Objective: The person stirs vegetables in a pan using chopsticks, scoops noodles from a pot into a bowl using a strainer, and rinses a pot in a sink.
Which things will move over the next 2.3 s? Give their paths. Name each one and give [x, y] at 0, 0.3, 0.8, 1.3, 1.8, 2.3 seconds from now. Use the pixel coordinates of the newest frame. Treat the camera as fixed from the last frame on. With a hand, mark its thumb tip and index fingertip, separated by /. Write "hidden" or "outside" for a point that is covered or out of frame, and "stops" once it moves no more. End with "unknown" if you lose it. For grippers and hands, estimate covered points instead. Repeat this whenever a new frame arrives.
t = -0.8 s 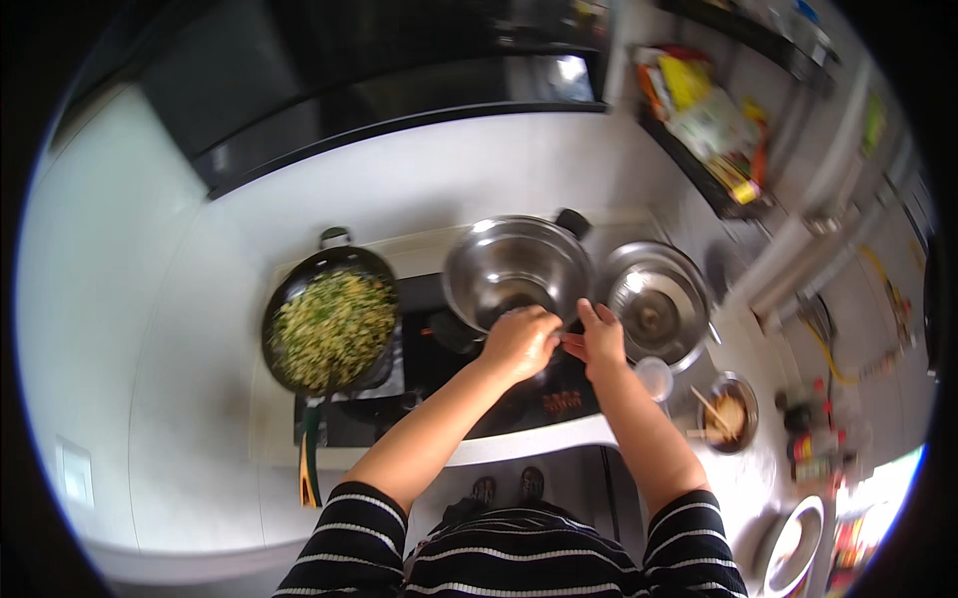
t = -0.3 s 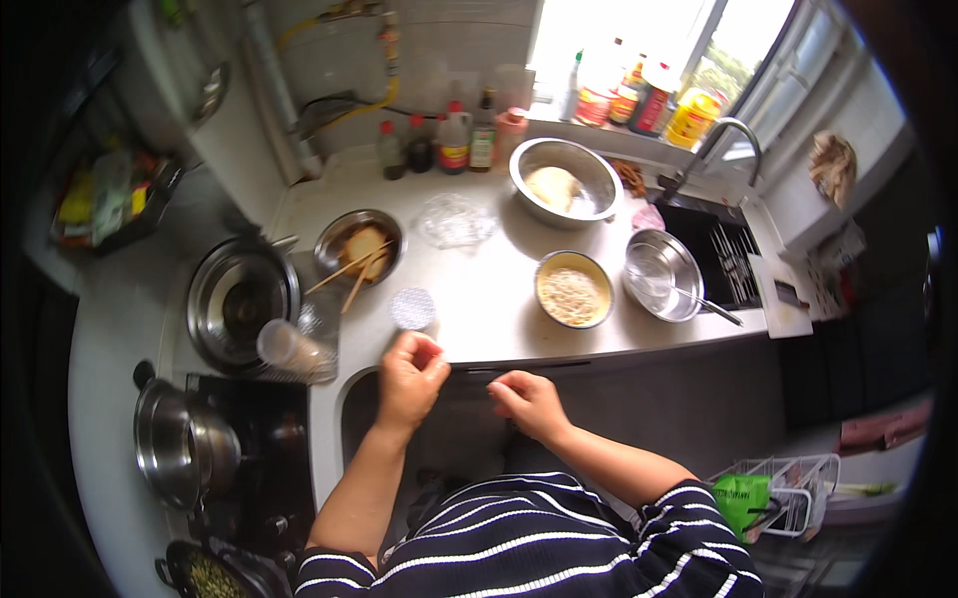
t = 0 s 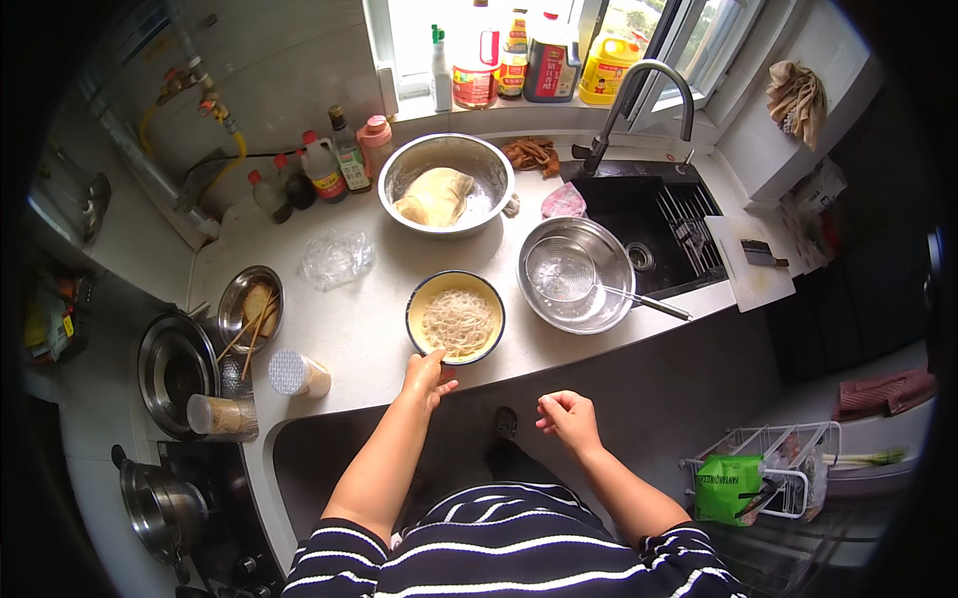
yellow enamel bowl of noodles: [455, 318] [457, 310] [713, 277] [768, 271] [742, 208] [752, 202]
left hand: [441, 351]/[439, 351] [434, 347]/[437, 343] [656, 292]/[657, 293] [738, 284]/[735, 286] [726, 224]/[723, 224] [736, 222]/[729, 218]
right hand: [543, 397]/[539, 403] [573, 366]/[568, 374] [734, 322]/[718, 316] [772, 293]/[763, 297] [775, 262]/[774, 254] [770, 272]/[760, 254]

